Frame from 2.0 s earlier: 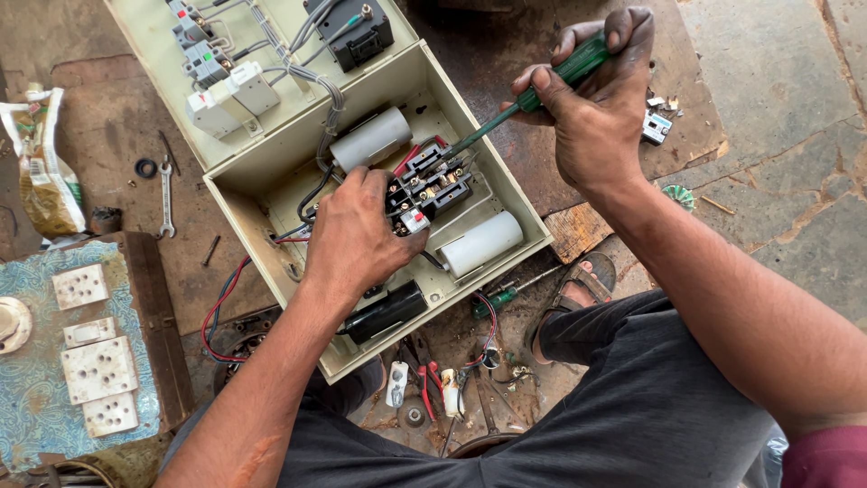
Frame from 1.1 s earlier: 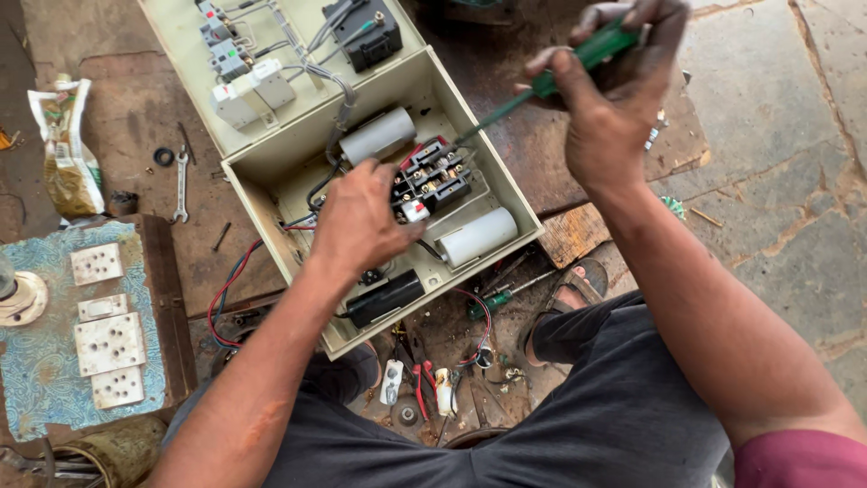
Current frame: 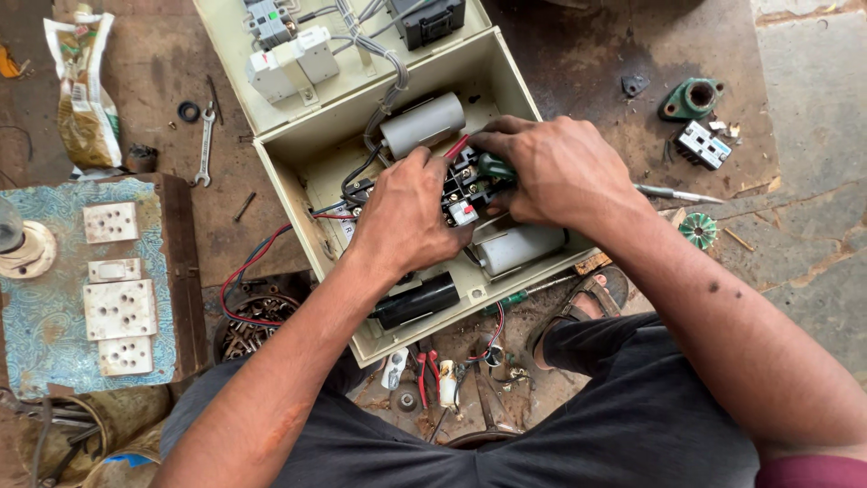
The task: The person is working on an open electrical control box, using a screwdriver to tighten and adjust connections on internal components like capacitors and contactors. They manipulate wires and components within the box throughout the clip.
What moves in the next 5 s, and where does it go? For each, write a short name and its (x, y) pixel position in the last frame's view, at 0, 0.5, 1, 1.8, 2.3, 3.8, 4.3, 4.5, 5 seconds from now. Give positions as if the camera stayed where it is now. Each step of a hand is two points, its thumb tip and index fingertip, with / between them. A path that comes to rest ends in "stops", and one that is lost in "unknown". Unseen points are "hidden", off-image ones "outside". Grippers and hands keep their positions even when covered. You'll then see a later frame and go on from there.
green-handled screwdriver: (569, 179) (569, 183) (571, 184) (652, 77) (630, 125) (594, 169) (578, 179) (577, 183) (605, 173)
black relay with red button: (454, 203) (446, 204) (446, 205) (452, 205) (453, 211) (465, 221) (467, 229) (466, 232) (450, 247)
left hand: (459, 233)/(439, 174) (441, 238)/(429, 171) (447, 235)/(431, 174) (461, 237)/(431, 168) (427, 243)/(430, 186) (492, 252)/(443, 186) (484, 253)/(449, 193) (474, 258)/(448, 204) (462, 271)/(433, 221)
right hand: (506, 208)/(476, 135) (508, 206)/(479, 137) (495, 218)/(477, 136) (590, 92)/(627, 32) (661, 92)/(670, 54) (627, 164)/(656, 129) (627, 168)/(667, 131) (632, 168)/(674, 131) (647, 161)/(702, 123)

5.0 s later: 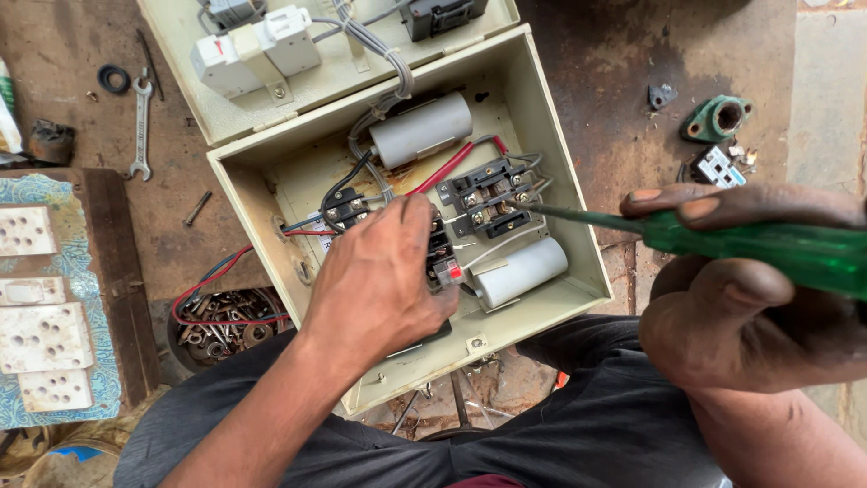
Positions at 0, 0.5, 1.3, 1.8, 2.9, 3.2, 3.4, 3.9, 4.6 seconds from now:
green-handled screwdriver: (667, 232) (697, 216) (742, 202) (759, 178) (523, 261) (549, 255) (566, 239) (591, 241) (599, 242)
black relay with red button: (438, 255) (437, 272) (438, 267) (445, 254) (443, 255) (436, 244) (428, 227) (416, 267) (441, 249)
bent grey wire: (504, 241) (504, 241) (504, 241) (504, 241) hidden hidden (464, 262) (506, 263) (506, 256)
left hand: (451, 286)/(417, 220) (449, 304)/(421, 240) (449, 301)/(419, 231) (457, 289)/(429, 211) (443, 289)/(435, 199) (449, 272)/(411, 206) (454, 256)/(397, 191) (421, 297)/(399, 211) (446, 288)/(421, 204)
right hand: (735, 238)/(826, 198) (750, 224)/(855, 179) (776, 210)/outside (708, 204)/(859, 116) (484, 285)/(486, 244) (507, 280)/(511, 251) (524, 262)/(491, 243) (552, 283)/(537, 255) (566, 265)/(572, 253)

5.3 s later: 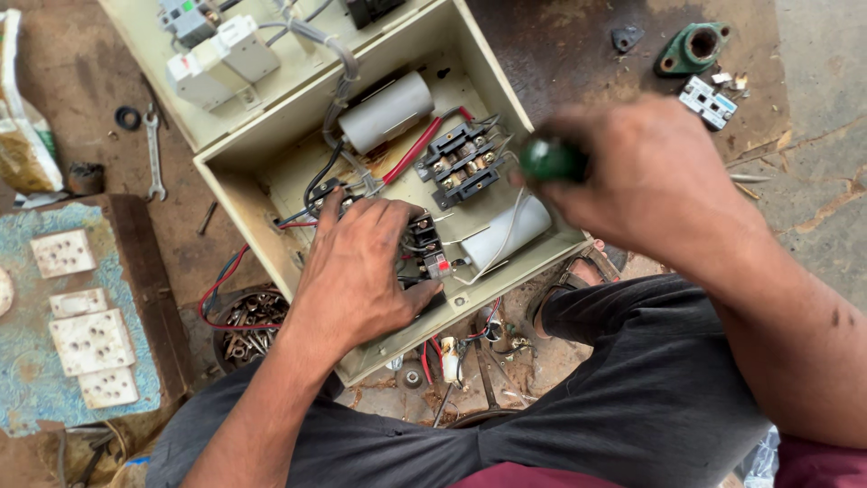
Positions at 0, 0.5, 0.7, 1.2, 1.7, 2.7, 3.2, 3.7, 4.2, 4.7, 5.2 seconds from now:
green-handled screwdriver: (558, 160) (697, 19) (696, 21) (733, 100) (651, 115) (477, 90) (483, 95) (529, 76) (521, 111) (519, 111) (511, 95)
black relay with red button: (423, 248) (414, 242) (410, 250) (418, 273) (430, 265) (434, 240) stops
left hand: (437, 292)/(410, 212) (464, 281)/(419, 189) (461, 272)/(415, 204) (458, 271)/(416, 203) (455, 178)/(441, 129) (463, 140)/(476, 124) (481, 147)/(472, 141) (494, 127)/(497, 114) (506, 123)/(493, 104) (496, 139)/(492, 117) (489, 140)/(496, 107)
right hand: (532, 177)/(545, 145) (685, 76)/(731, 34) (699, 61)/(742, 22) (760, 86)/(755, 70) (576, 128)/(592, 68) (537, 91)/outside (483, 22)/(505, 77) (499, 99)/(523, 23) (539, 118)/(531, 54) (575, 108)/(567, 63) (594, 100)/(585, 9)

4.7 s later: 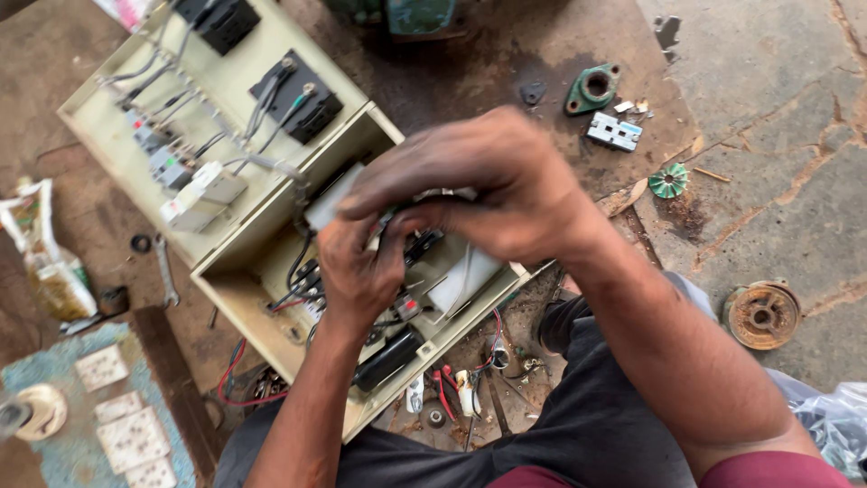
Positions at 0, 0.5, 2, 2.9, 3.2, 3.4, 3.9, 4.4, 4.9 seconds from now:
green-handled screwdriver: (390, 213) (374, 208) (396, 200) (402, 199) (407, 198) (411, 205) (412, 202) (407, 213) (395, 209)
left hand: (403, 221)/(394, 205) (399, 222)/(395, 197) (411, 222)/(418, 211) (410, 225)/(417, 222) (411, 223)/(417, 222) (411, 225)/(420, 221) (412, 224)/(420, 221) (420, 224)/(424, 215) (421, 221)/(416, 211)
right hand: (399, 223)/(368, 206) (397, 224)/(339, 194) (395, 222)/(372, 182) (346, 214)/(412, 234) (364, 190)/(404, 221) (371, 190)/(405, 223) (372, 195)/(412, 221) (402, 200)/(417, 244) (369, 227)/(401, 207)

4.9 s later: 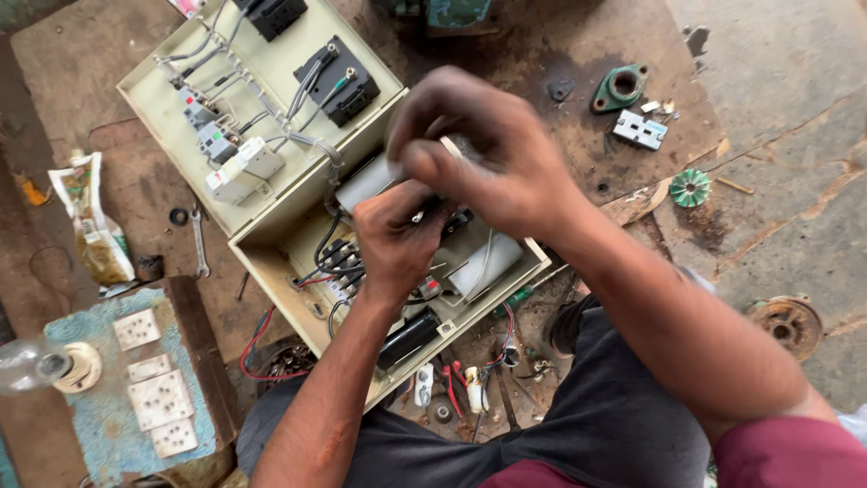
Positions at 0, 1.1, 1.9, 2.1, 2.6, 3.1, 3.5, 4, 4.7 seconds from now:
green-handled screwdriver: (427, 183) (398, 216) (358, 172) (414, 186) (410, 187) (410, 180) (410, 184) (407, 178) (401, 180)
left hand: (447, 204)/(444, 193) (433, 221)/(415, 201) (386, 210)/(365, 194) (446, 233)/(380, 179) (445, 238)/(393, 191) (447, 238)/(395, 191) (438, 241)/(392, 190) (437, 238)/(394, 194) (438, 238)/(384, 188)
right hand: (408, 184)/(435, 175) (467, 236)/(421, 174) (472, 189)/(451, 173) (474, 192)/(458, 174) (468, 193)/(480, 177) (476, 181)/(491, 181) (475, 180)/(494, 187) (465, 187)/(481, 188) (468, 193)/(475, 180)

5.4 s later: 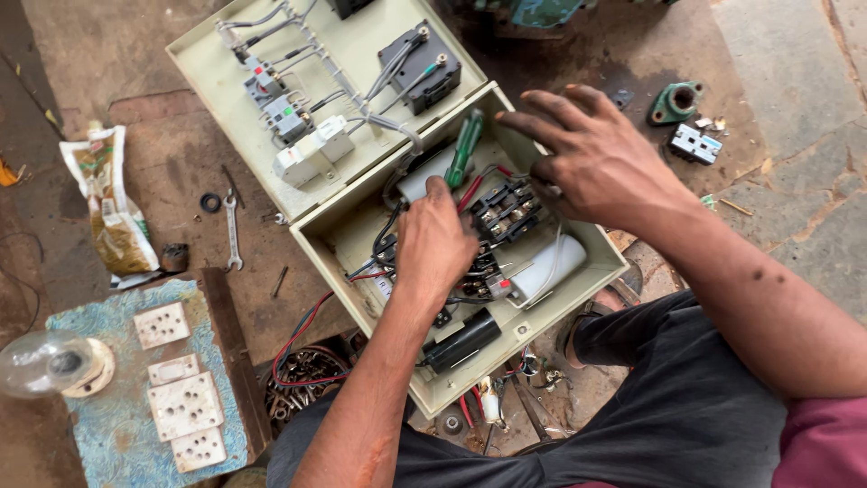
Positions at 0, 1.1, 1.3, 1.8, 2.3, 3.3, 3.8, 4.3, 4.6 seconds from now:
green-handled screwdriver: (454, 178) (444, 190) (443, 192) (481, 196) (490, 188) (485, 184) (488, 180) stops
left hand: (452, 224)/(441, 197) (440, 224)/(428, 204) (454, 222)/(435, 211) (521, 246)/(475, 201) (517, 241)/(476, 194) (523, 236)/(476, 195) stops
right hand: (543, 193)/(538, 180) (553, 178)/(539, 167) (566, 202)/(553, 188) (555, 194)/(556, 197) (562, 205)/(566, 200) (552, 215)/(548, 198) (556, 209)/(586, 215) (556, 203)/(583, 216) (548, 197)/(569, 196)

